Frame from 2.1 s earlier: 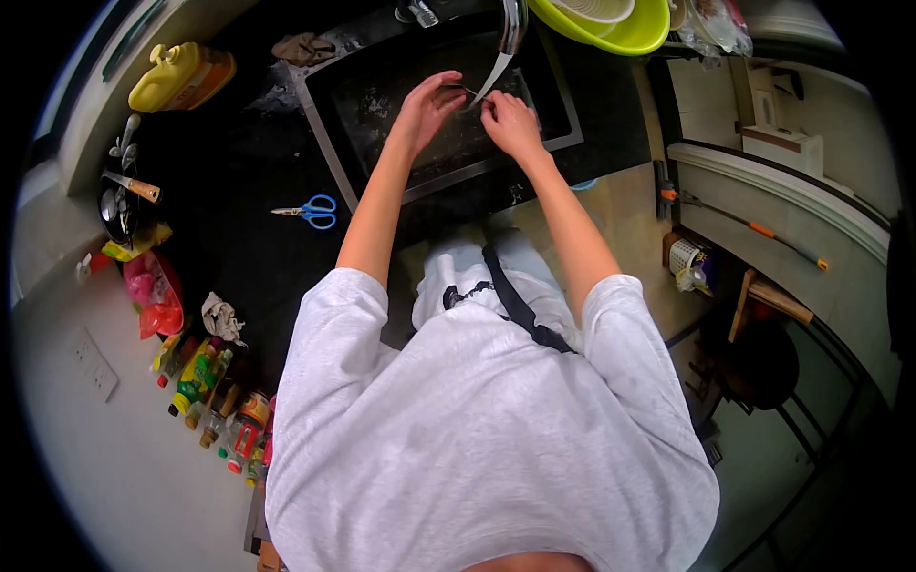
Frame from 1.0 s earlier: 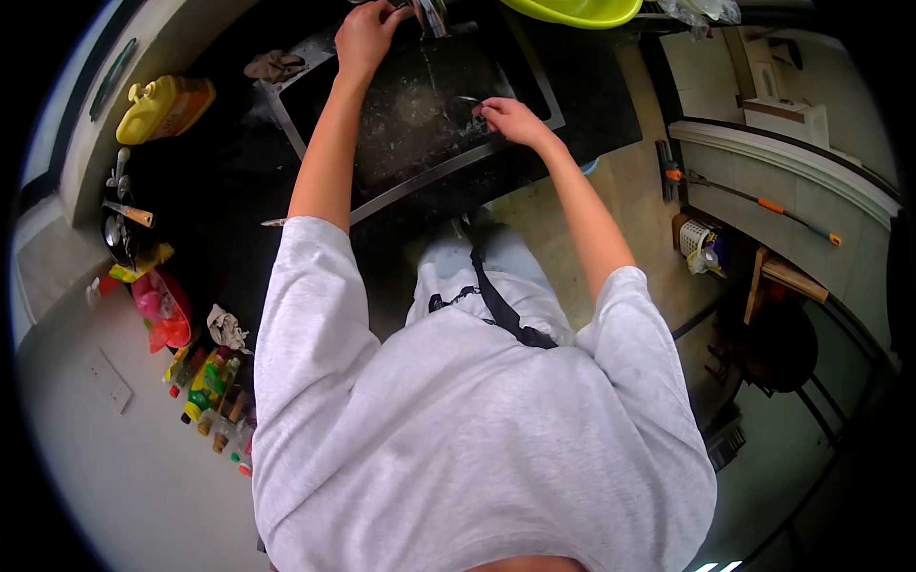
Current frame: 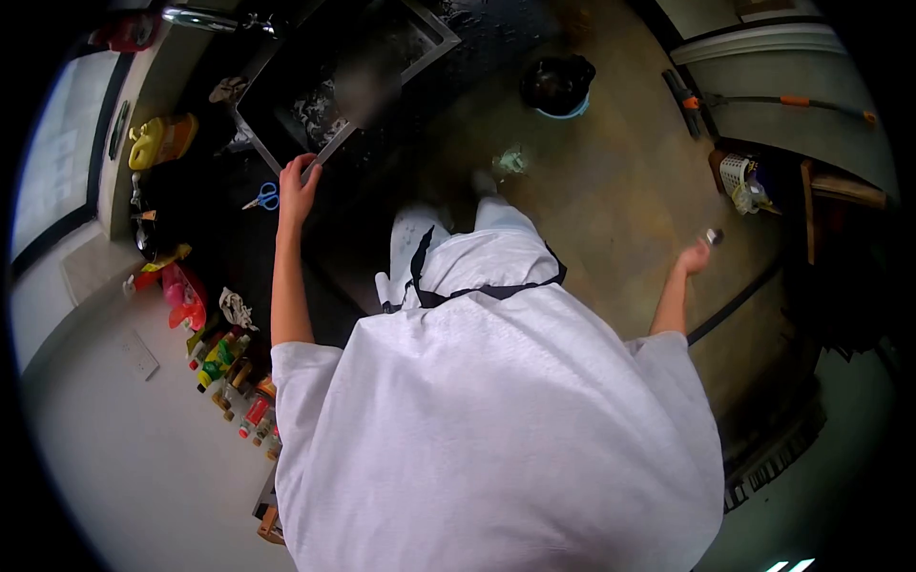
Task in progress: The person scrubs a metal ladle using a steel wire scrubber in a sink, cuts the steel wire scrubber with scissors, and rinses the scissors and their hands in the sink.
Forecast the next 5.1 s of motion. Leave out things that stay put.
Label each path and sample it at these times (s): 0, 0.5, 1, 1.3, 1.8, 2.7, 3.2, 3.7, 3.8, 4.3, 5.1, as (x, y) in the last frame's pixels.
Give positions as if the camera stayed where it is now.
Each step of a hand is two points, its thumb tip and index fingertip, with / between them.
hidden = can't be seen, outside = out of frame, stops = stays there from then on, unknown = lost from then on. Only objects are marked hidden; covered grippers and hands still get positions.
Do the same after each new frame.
small metal ladle: (711, 239) (587, 243) (555, 76) (255, 166) (198, 222) (138, 249) hidden hidden hidden hidden hidden
blue-handled scissors: (259, 200) (259, 200) (259, 200) (259, 200) (259, 200) (259, 200) (259, 200) (259, 200) (259, 200) (256, 190) (289, 66)
left hand: (317, 165)/(313, 156) (308, 167)/(308, 160) (257, 163)/(257, 155) (241, 179)/(237, 166) (195, 240)/(192, 235) (263, 311)/(264, 307) (255, 285)/(262, 305) (226, 266)/(231, 271) (239, 237)/(248, 244) (264, 184)/(265, 192) (281, 106)/(277, 119)
right hand: (699, 232)/(696, 228) (597, 242)/(602, 245) (554, 87)/(563, 86) (267, 161)/(276, 161) (200, 207)/(209, 199) (130, 256)/(135, 241) (343, 86)/(337, 83) (512, 39)/(524, 36) (513, 43)/(524, 43) (520, 43)/(524, 42) (317, 67)/(335, 69)

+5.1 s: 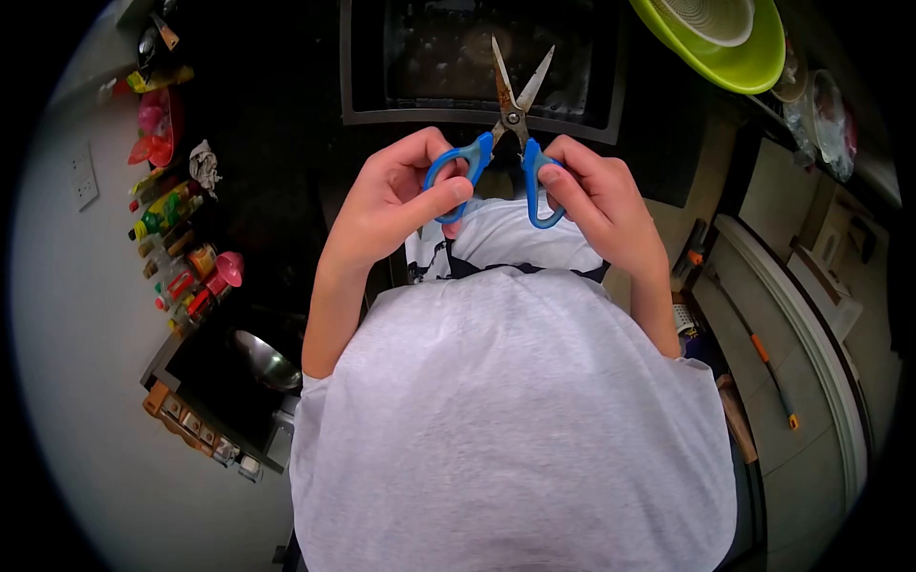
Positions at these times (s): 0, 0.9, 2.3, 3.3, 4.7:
blue-handled scissors: (512, 120) (436, 153) (444, 176) (466, 136) (453, 113)
steel wire scrubber: hidden hidden hidden (558, 62) (490, 85)
left hand: (470, 187)/(448, 184) (447, 169)/(431, 184) (446, 189)/(441, 201) (471, 152)/(448, 152) (453, 113)/(442, 98)
right hand: (539, 172)/(545, 182) (531, 95)/(527, 71) outside (544, 65)/(560, 64) (476, 95)/(476, 82)

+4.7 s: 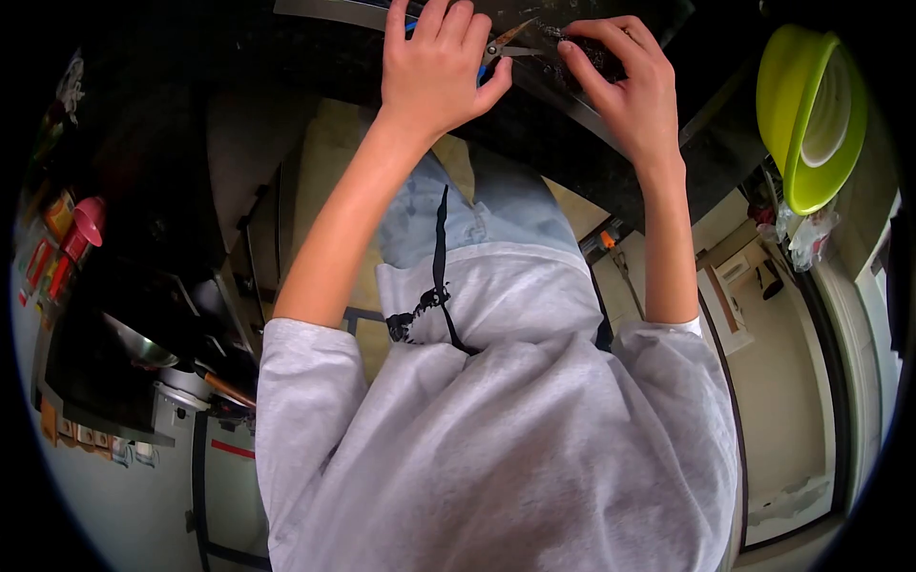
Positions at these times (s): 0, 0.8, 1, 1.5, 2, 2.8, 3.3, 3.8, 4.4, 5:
blue-handled scissors: (492, 50) (493, 47) (491, 47) (488, 51) (489, 49) (497, 48) (495, 46) (493, 42) (471, 59) (476, 48)
steel wire scrubber: (595, 51) (557, 37) (552, 39) (560, 50) (539, 51) (570, 46) (554, 44) (538, 44) (514, 67) (539, 56)
left hand: (496, 50)/(491, 19) (510, 63)/(475, 26) (509, 65)/(476, 27) (506, 61)/(473, 24) (507, 62)/(474, 23) (512, 62)/(481, 21) (510, 62)/(479, 23) (506, 64)/(480, 19) (478, 92)/(453, 16) (439, 69)/(442, 41)
right hand: (565, 51)/(572, 31) (541, 55)/(520, 28) (540, 62)/(508, 29) (549, 75)/(510, 32) (543, 78)/(500, 32) (554, 26)/(551, 11) (547, 17)/outside (537, 32)/(540, 18) (507, 77)/(485, 53) (525, 55)/(516, 36)

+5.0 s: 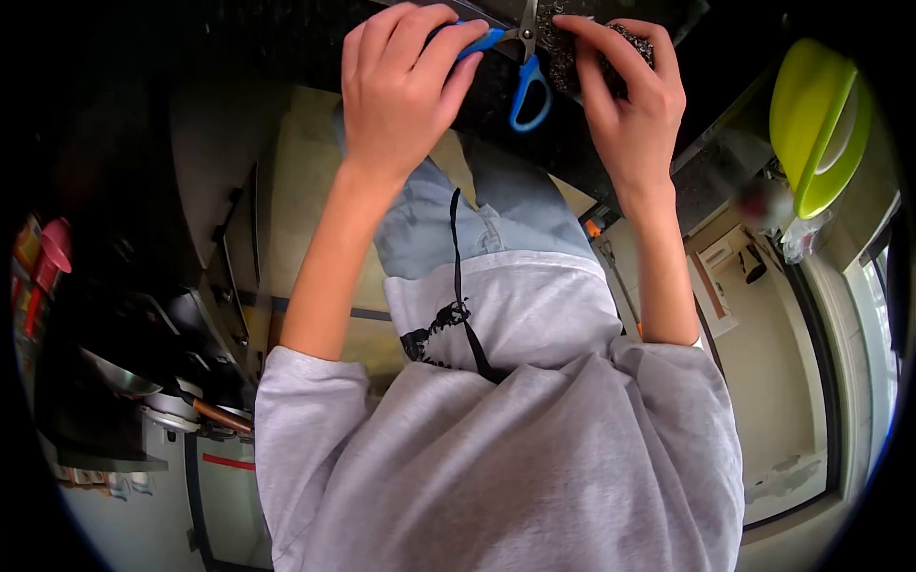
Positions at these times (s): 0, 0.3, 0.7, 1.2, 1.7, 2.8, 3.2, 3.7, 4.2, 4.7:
blue-handled scissors: (525, 34) (500, 27) (488, 32) (485, 39) (492, 28) (511, 13) (586, 8) outside (507, 31) (463, 40)
steel wire scrubber: (601, 54) (550, 57) (537, 46) (535, 45) (546, 33) (564, 27) (713, 80) (726, 113) (665, 104) (554, 33)
left hand: (475, 54)/(487, 21) (491, 55)/(486, 30) (488, 53)/(477, 33) (488, 47)/(475, 31) (493, 48)/(481, 33) (498, 46)/(489, 31) (564, 66)/(550, 56) (600, 48)/(569, 11) (494, 71)/(482, 48) (457, 60)/(440, 33)
right hand: (583, 50)/(578, 27) (537, 42)/(536, 23) (522, 24)/(535, 18) (522, 37)/(532, 30) (518, 25)/(525, 14) (536, 18)/(543, 7) (701, 50)/(688, 29) (729, 73)/(718, 51) (658, 83)/(662, 74) (537, 19)/(538, 1)

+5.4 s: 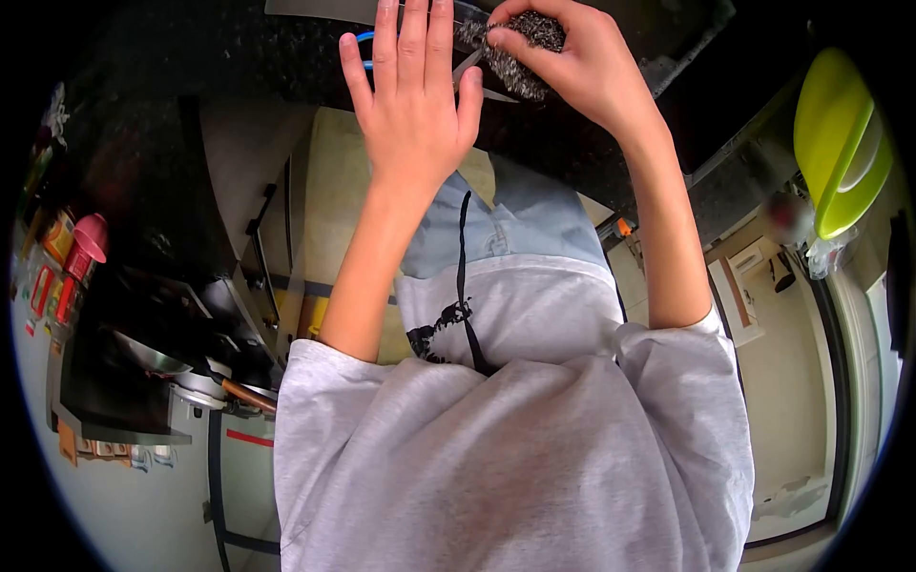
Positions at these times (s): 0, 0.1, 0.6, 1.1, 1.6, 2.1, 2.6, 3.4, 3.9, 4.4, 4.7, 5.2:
blue-handled scissors: (457, 74) (456, 73) (451, 68) (431, 47) (410, 33) (428, 31) (447, 30) (440, 50) (447, 63) (382, 44) (288, 89) outside
steel wire scrubber: (522, 51) (517, 53) (521, 43) (605, 48) (491, 17) (497, 23) (539, 40) (539, 32) (645, 27) hidden hidden hidden
left hand: (476, 68)/(451, 1) (481, 65)/outside (462, 64)/outside (440, 42)/outside (451, 36)/outside unknown
right hand: (503, 29)/(513, 24) (489, 38)/(495, 20) (493, 26)/(494, 14) (593, 8)/(595, 9) (459, 5)/(464, 8) outside (504, 34)/(542, 3) (507, 16)/outside (626, 6)/outside unknown

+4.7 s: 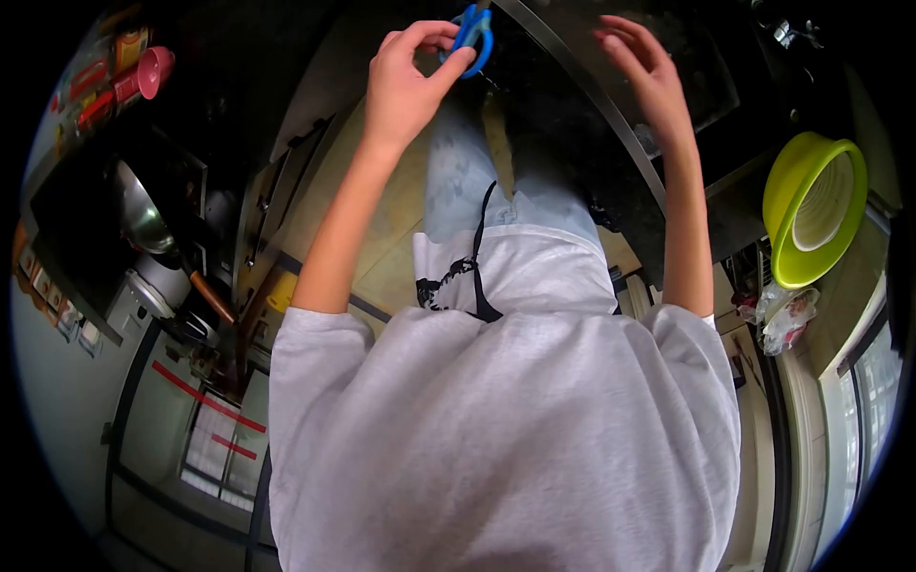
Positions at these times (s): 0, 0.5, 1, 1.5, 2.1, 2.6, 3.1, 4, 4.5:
blue-handled scissors: (479, 17) (656, 40) (624, 59) (687, 74) (687, 84) (697, 77) hidden hidden hidden
left hand: (475, 55)/(463, 30) (552, 83)/(558, 56) (641, 25)/(634, 13) (693, 54)/(686, 49) (456, 3)/outside (368, 43)/(375, 38) outside outside (379, 77)/(391, 80)
right hand: (607, 41)/(611, 13) (635, 37)/(655, 28) (619, 61)/(634, 54) (675, 83)/(682, 76) (694, 101)/(704, 94) (693, 84)/(705, 84) unknown

